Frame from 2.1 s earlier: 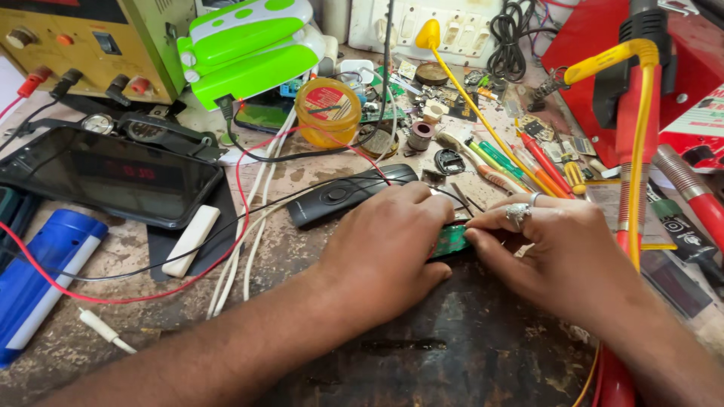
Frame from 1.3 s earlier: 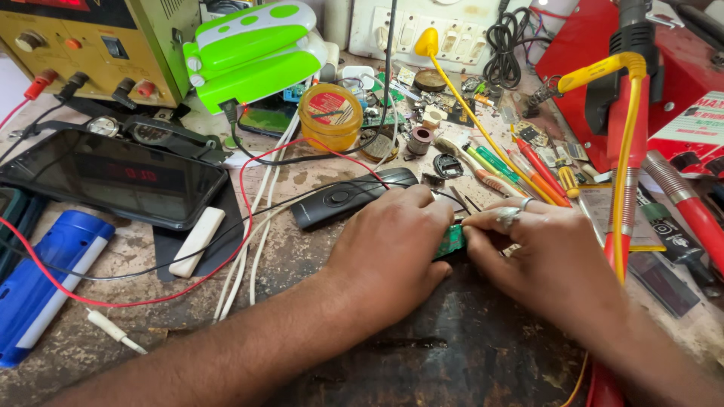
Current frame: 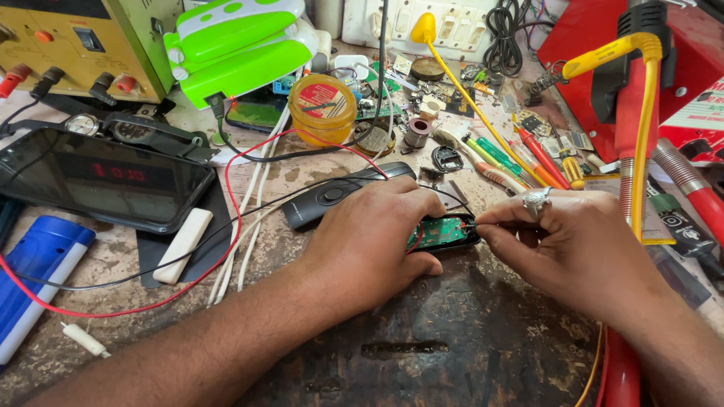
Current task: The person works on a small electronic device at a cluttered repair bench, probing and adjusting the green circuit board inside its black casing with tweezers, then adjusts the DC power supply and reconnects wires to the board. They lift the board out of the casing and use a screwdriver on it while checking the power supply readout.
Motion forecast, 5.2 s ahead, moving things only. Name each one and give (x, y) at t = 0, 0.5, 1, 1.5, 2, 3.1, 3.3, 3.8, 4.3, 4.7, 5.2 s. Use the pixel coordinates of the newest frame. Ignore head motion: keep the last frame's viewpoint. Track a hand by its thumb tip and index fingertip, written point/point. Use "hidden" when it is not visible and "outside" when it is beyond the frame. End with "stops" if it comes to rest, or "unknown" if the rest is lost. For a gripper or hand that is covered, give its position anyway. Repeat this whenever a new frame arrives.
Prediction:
small black device casing with green circuit board: (437, 234) (436, 232) (444, 222) (475, 220) (464, 217) (422, 220) (426, 217) (414, 213) (426, 198) (425, 200) (419, 200)
dark metal tweezers: hidden hidden hidden hidden hidden (525, 220) (524, 218) (529, 208) (547, 156) (535, 167) (531, 164)
thin black power supply lead: (238, 218) (233, 216) (234, 208) (238, 203) (210, 198) (229, 214) stops
left hand: (436, 272)/(437, 215) (432, 274)/(444, 219) (449, 229)/(452, 206) (483, 235)/(476, 212) (472, 245)/(459, 209) (426, 252)/(419, 189) (429, 254)/(420, 195) (421, 244)/(406, 160) (435, 235)/(418, 170) (434, 238)/(409, 166) (428, 239)/(404, 166)
right hand: (484, 231)/(489, 213) (480, 233)/(486, 222) (484, 228)/(481, 218) (511, 233)/(514, 220) (499, 220)/(495, 198) (535, 218)/(546, 203) (534, 210)/(542, 191) (544, 197)/(545, 169) (527, 157)/(541, 143) (517, 160)/(504, 153) (503, 163)/(493, 148)

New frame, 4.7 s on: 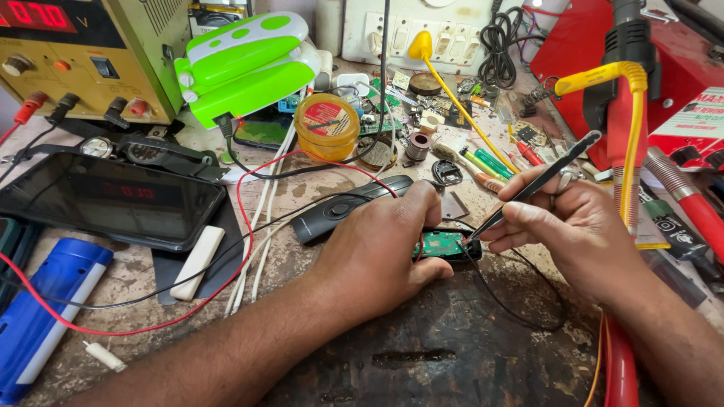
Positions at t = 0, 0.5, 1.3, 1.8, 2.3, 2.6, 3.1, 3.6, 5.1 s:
small black device casing with green circuit board: (441, 245) (436, 245) (447, 245) (445, 244) (483, 238) (563, 240) (637, 256) (504, 234) (470, 235)
dark metal tweezers: (534, 185) (527, 184) (535, 181) (530, 182) (572, 181) (662, 172) (668, 216) (559, 232) (504, 245)
left hand: (449, 276)/(428, 218) (444, 277)/(424, 218) (454, 276)/(451, 235) (451, 275)/(446, 235) (491, 265)/(497, 238) (570, 269)/(575, 243) (627, 288)/(646, 254) (517, 258)/(523, 227) (479, 268)/(469, 228)
right hand: (515, 206)/(504, 199) (503, 209)/(494, 195) (515, 202)/(504, 193) (511, 205)/(499, 197) (546, 206)/(541, 201) (647, 189)/(626, 183) (652, 253)/(633, 246) (543, 245)/(533, 217) (517, 251)/(499, 219)

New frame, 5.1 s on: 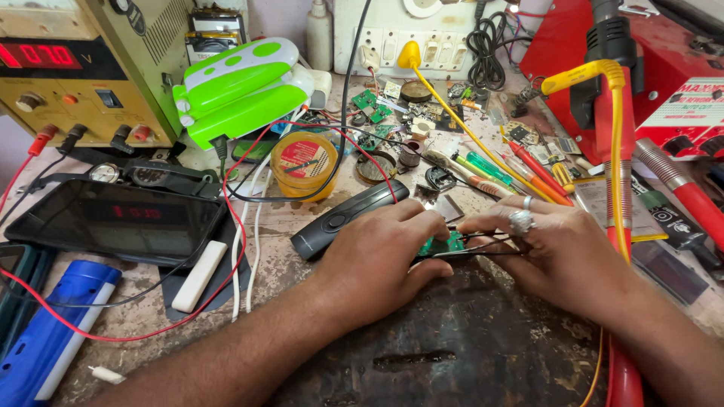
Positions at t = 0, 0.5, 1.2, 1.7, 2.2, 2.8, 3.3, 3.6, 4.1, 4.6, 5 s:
small black device casing with green circuit board: (441, 244) (438, 251) (410, 250) (405, 250) (405, 250) (405, 250) (415, 250) (414, 250) (413, 247) (425, 249) (433, 251)
dark metal tweezers: (475, 251) (462, 269) (509, 220) (518, 190) (482, 205) hidden hidden hidden hidden hidden hidden
red power supply lead: (230, 205) (230, 205) (230, 205) (221, 206) (186, 206) (190, 206) (202, 215) stops
left hand: (450, 274)/(439, 238) (441, 278)/(440, 227) (416, 275)/(410, 196) (395, 191)/(410, 120) (339, 156)/(339, 105) (399, 231)/(386, 204) (391, 290)/(389, 241) (395, 285)/(392, 244) (395, 279)/(398, 244) (403, 281)/(413, 241) (410, 283)/(419, 248)
right hand: (488, 256)/(468, 227) (468, 271)/(457, 223) (483, 226)/(485, 207) (503, 205)/(508, 204) (478, 223)/(474, 205) (415, 201)/(409, 208) (426, 232)/(422, 225) (426, 223)/(420, 224) (419, 226)/(416, 226) (426, 226)/(420, 228) (429, 227)/(422, 228)

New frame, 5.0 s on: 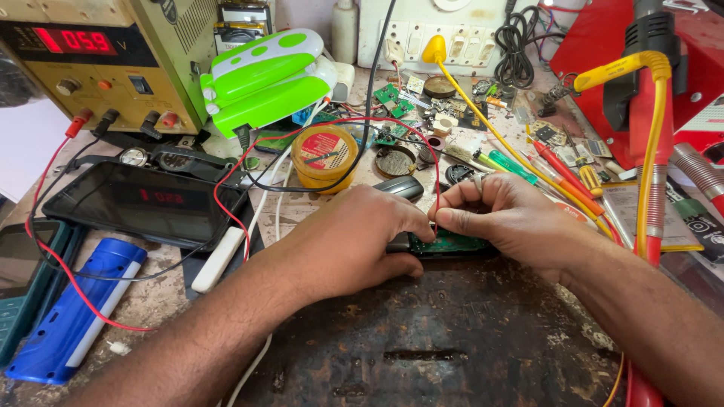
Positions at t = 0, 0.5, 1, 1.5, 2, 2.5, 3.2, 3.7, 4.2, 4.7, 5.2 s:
small black device casing with green circuit board: (443, 243) (440, 242) (438, 241) (443, 240) (446, 234) (454, 243) (425, 243) (434, 242) (436, 253) (438, 253) (442, 258)
dark metal tweezers: hidden hidden hidden hidden (540, 219) (545, 228) (492, 155) (466, 149) (450, 183) stops
red power supply lead: (218, 200) (211, 199) (211, 198) (214, 195) (202, 186) (197, 192) (181, 195) (204, 188) (205, 196) stops
left hand: (417, 275)/(429, 239) (414, 274)/(424, 230) (413, 276)/(428, 237) (419, 274)/(431, 238) (414, 269)/(420, 237) (418, 276)/(421, 248) (384, 267)/(401, 243) (393, 263)/(406, 241) (394, 273)/(406, 251) (399, 273)/(409, 250) (399, 277)/(411, 254)
right hand: (441, 218)/(433, 220) (439, 217)/(434, 221) (437, 217)/(430, 220) (438, 216)/(430, 221) (524, 162)/(518, 155) (577, 259)/(581, 231) (484, 165)/(474, 162) (468, 153)/(450, 158) (451, 179)/(439, 187) (448, 178)/(440, 188) (444, 188)/(435, 187)

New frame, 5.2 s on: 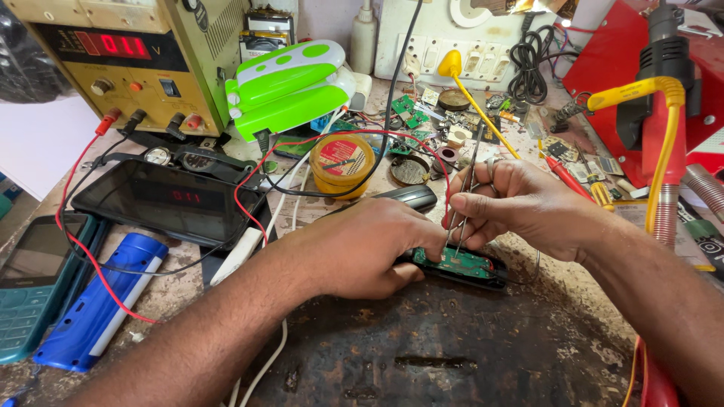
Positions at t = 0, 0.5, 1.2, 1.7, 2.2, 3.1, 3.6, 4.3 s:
small black device casing with green circuit board: (455, 266) (490, 259) (493, 259) (476, 258) (469, 276) (470, 275) (477, 280) (483, 286)
dark metal tweezers: (466, 191) (493, 191) (499, 189) (486, 176) (483, 196) (483, 198) (491, 203) (496, 207)
red power supply lead: (236, 199) (287, 195) (285, 191) (245, 178) (216, 191) (245, 206) (249, 212) (249, 215)
left hand: (414, 282)/(427, 260) (445, 282)/(464, 256) (447, 274)/(468, 256) (425, 271)/(452, 253) (412, 290)/(442, 269) (420, 285)/(447, 268) (430, 295)/(455, 273) (432, 297)/(460, 277)
right hand: (458, 200)/(449, 198) (484, 198)/(474, 200) (489, 195)/(477, 197) (472, 194)/(463, 198) (467, 218)/(461, 203) (468, 218)/(465, 208) (472, 222)/(470, 215) (476, 224)/(473, 213)

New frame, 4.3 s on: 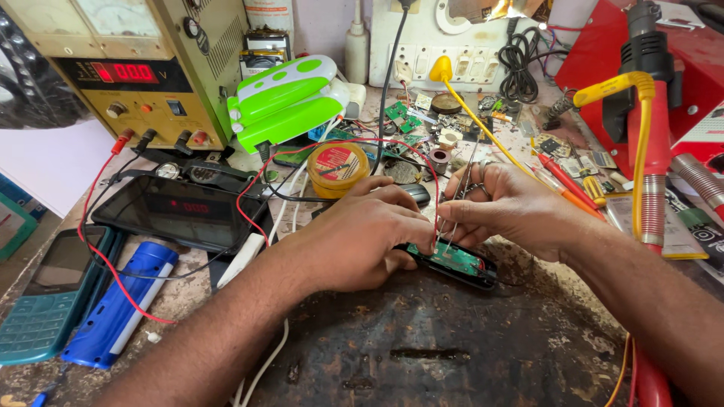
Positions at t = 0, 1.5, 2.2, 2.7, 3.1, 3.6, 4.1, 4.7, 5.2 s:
small black device casing with green circuit board: (450, 262) (450, 272) (455, 273) (457, 280) (462, 277) (466, 280) (469, 279) (471, 276) (469, 268)
dark metal tweezers: (462, 192) (462, 203) (467, 203) (470, 205) (472, 204) (478, 205) (481, 203) (480, 200) (478, 197)
red power supply lead: (240, 207) (233, 214) (238, 216) (238, 223) (243, 220) (247, 222) (252, 222) (247, 215) (249, 208)
left hand: (406, 274)/(429, 255) (409, 284)/(428, 261) (412, 285)/(433, 262) (416, 291)/(435, 268) (421, 288)/(438, 268) (426, 290)/(443, 270) (429, 290)/(448, 270) (425, 284)/(449, 263) (432, 283)/(448, 258)
right hand: (446, 209)/(446, 200) (448, 216)/(451, 208) (453, 215)/(450, 212) (455, 223)/(456, 217) (456, 219)/(457, 214) (463, 221)/(464, 218) (466, 221)/(469, 217) (463, 216)/(467, 214) (463, 211)/(465, 209)

